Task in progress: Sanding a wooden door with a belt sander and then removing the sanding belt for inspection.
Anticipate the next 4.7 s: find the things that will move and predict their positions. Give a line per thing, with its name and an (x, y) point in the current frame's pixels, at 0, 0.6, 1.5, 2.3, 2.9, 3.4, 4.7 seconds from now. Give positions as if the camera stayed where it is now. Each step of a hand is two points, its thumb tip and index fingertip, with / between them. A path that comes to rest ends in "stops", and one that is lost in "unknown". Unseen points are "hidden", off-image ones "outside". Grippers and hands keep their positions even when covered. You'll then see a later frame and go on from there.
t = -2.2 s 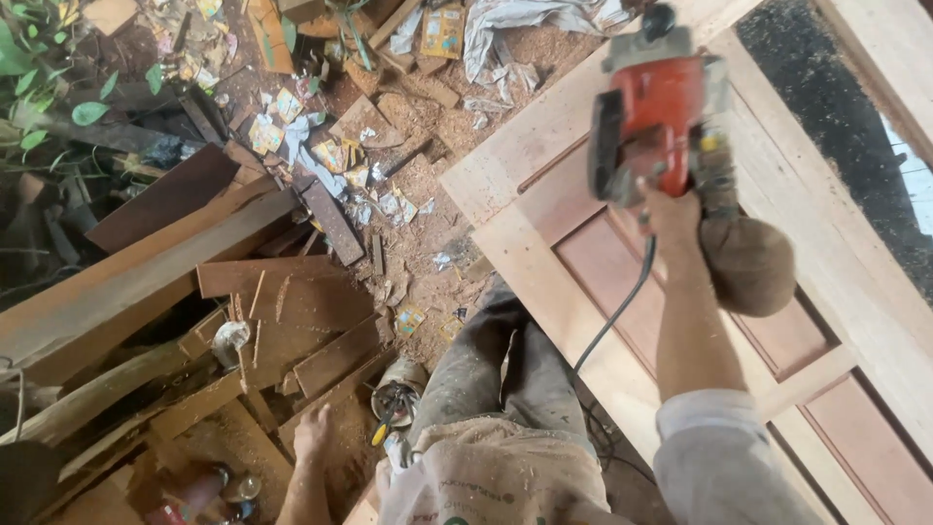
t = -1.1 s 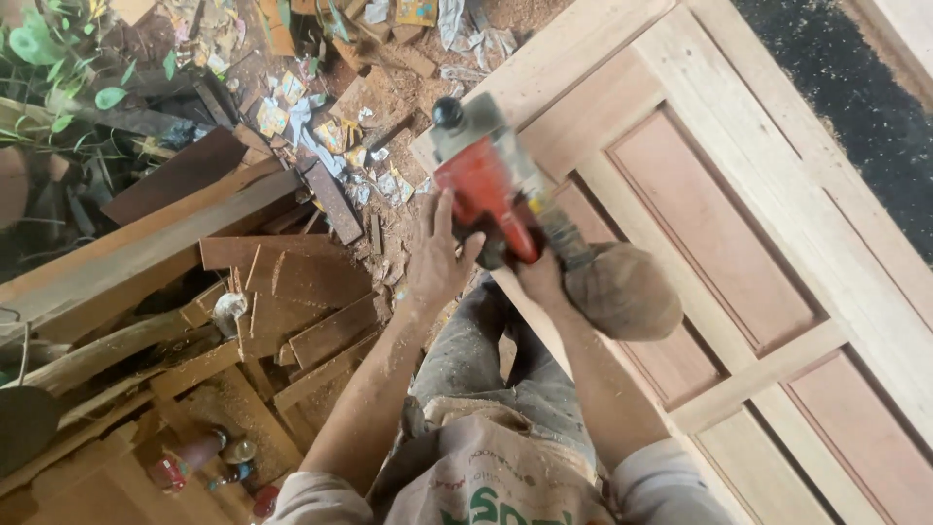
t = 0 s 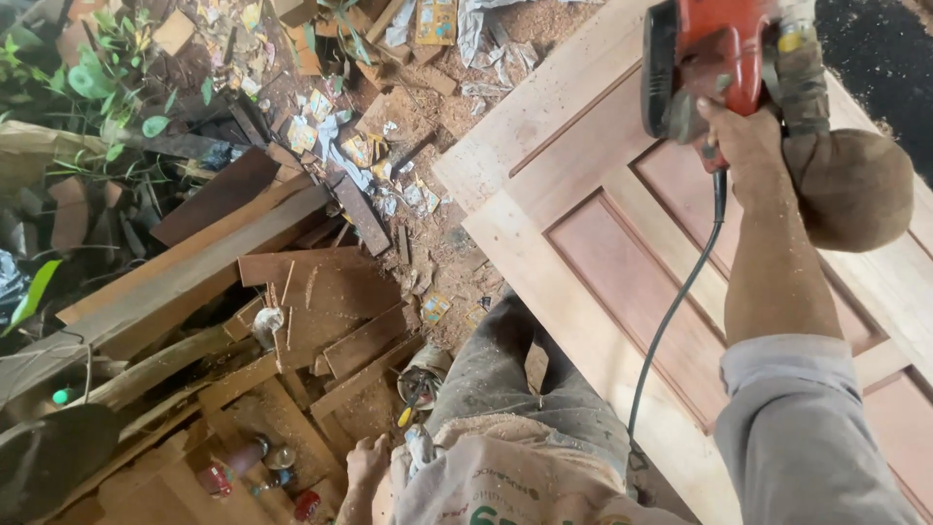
red and grey belt sander with dust bag: (725, 51) (600, 172) (646, 123) (682, 69) (505, 210) (582, 152) (566, 187)
left hand: (383, 433)/(383, 449) (434, 302)/(415, 278) (470, 306)/(446, 269) (439, 361)/(423, 354) (436, 366)/(431, 357) (428, 350)/(418, 345) (450, 248)/(434, 227)
right hand: (700, 104)/(708, 124) (591, 240)/(629, 242) (629, 198)/(655, 200) (659, 135)/(682, 145) (515, 270)/(534, 258) (581, 224)/(598, 225) (557, 251)/(591, 249)

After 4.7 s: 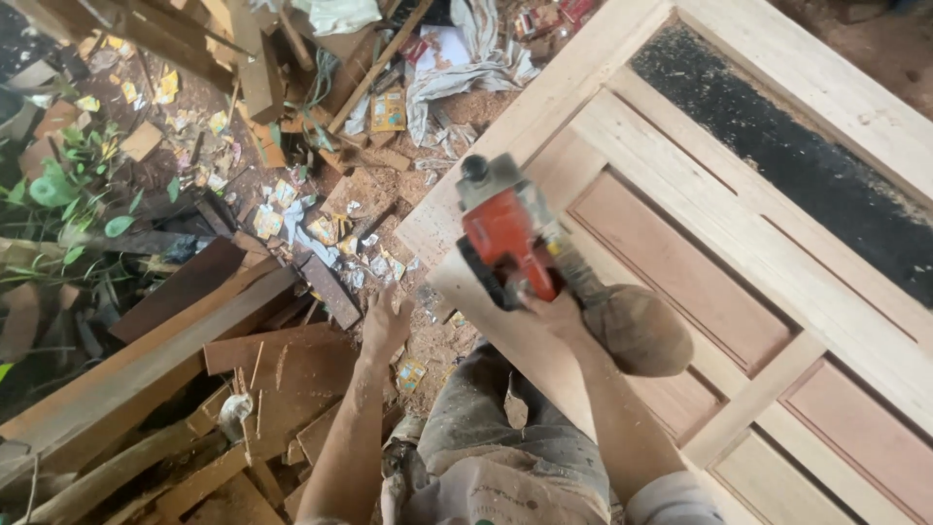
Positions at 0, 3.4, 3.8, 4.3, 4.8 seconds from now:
red and grey belt sander with dust bag: (510, 236) (534, 357) (542, 404) (581, 433) (617, 444)
left hand: (412, 301)/(397, 285) (620, 366)/(614, 352) (657, 396)/(623, 369) (639, 387)/(603, 366) (600, 377)/(600, 363)
right hand: (510, 292)/(540, 289) outside/(691, 524) (739, 515)/(711, 512) (732, 459)/(707, 483) (746, 427)/(736, 457)

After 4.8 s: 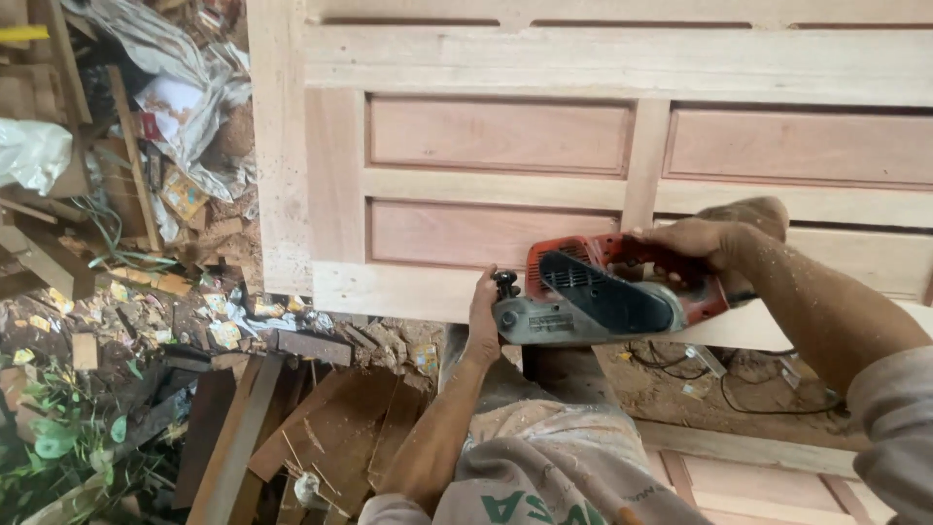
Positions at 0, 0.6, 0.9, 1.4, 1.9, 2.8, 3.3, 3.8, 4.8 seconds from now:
red and grey belt sander with dust bag: (605, 292) (599, 222) (596, 227) (605, 202) (676, 112) (676, 112) hidden hidden hidden
left hand: (492, 284)/(492, 268) (505, 202)/(496, 203) (503, 216)/(505, 211) (507, 278)/(486, 240) (458, 420)/(453, 408) (505, 461)/(501, 458) (476, 320)/(476, 322) (491, 304)/(485, 296) (440, 263)/(433, 256)
right hand: (629, 234)/(642, 262) (678, 173)/(683, 188) (708, 145)/(717, 151) (617, 275)/(646, 234) (560, 360)/(571, 346) (546, 376)/(549, 379) (544, 328)/(551, 331) (486, 287)/(493, 271) (478, 295)/(486, 277)

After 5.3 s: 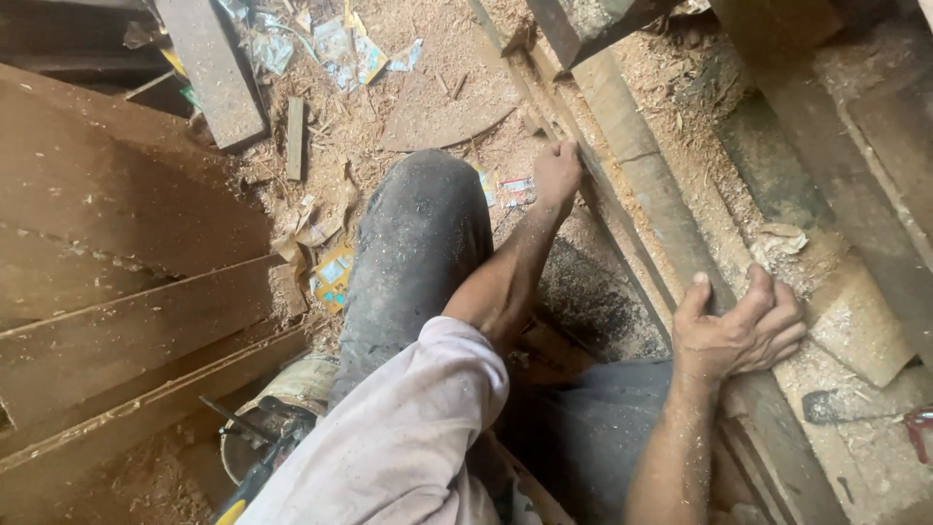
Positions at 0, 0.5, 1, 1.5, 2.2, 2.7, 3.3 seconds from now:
worn brown sanding belt loop: (595, 190) (562, 198) (493, 177) (531, 206) (554, 224) (572, 275) (580, 272)
left hand: (569, 149)/(569, 162) (508, 206)/(519, 209) (449, 214)/(459, 213) (474, 171)/(483, 163) (530, 187)/(530, 174) (562, 214)/(570, 213) (577, 199)/(571, 192)
right hand: (711, 274)/(755, 266) (723, 288)/(770, 276) (733, 296)/(776, 284) (549, 302)/(578, 263) (566, 323)/(605, 260) (566, 297)/(556, 301) (550, 270)/(560, 252)

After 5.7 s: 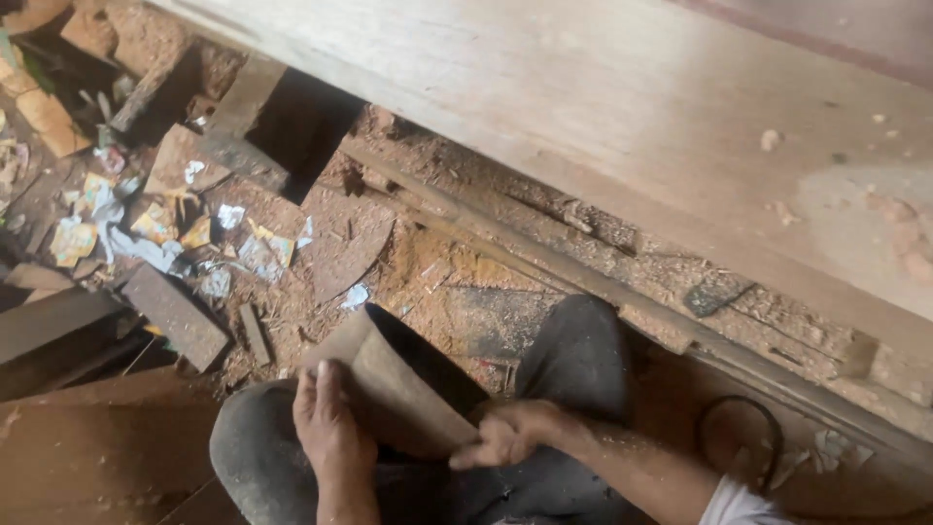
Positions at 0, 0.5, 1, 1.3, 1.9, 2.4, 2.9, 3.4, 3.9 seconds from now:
worn brown sanding belt loop: (394, 386) (387, 380) (426, 325) (385, 332) (329, 358) (246, 447) hidden hidden hidden
left hand: (318, 362)/(323, 363) (304, 365)/(317, 365) (360, 378)/(367, 357) (363, 364)/(350, 360) (266, 383)/(277, 372) (233, 446)/(280, 435) unknown
right hand: (451, 463)/(484, 450) (439, 430)/(407, 391) (445, 378)/(473, 390) (402, 405)/(392, 399) (450, 446)/(483, 396) outside/(442, 409) unknown

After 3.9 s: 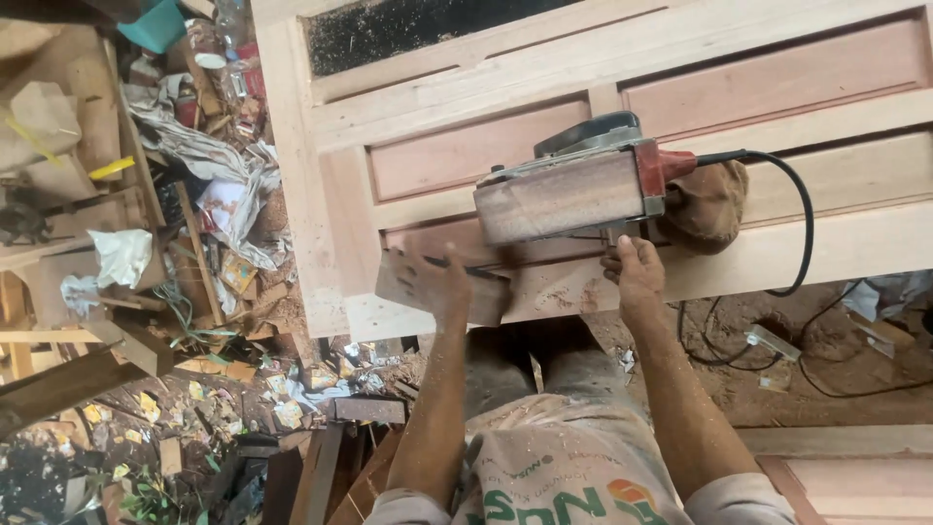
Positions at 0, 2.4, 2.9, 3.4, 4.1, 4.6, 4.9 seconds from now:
red and grey belt sander with dust bag: (571, 187) (505, 191) (505, 191) (505, 191) (572, 186) (570, 187) (570, 194)
worn brown sanding belt loop: (442, 287) (426, 276) stops
right hand: (620, 238)/(618, 241) (507, 187)/(501, 170) unknown

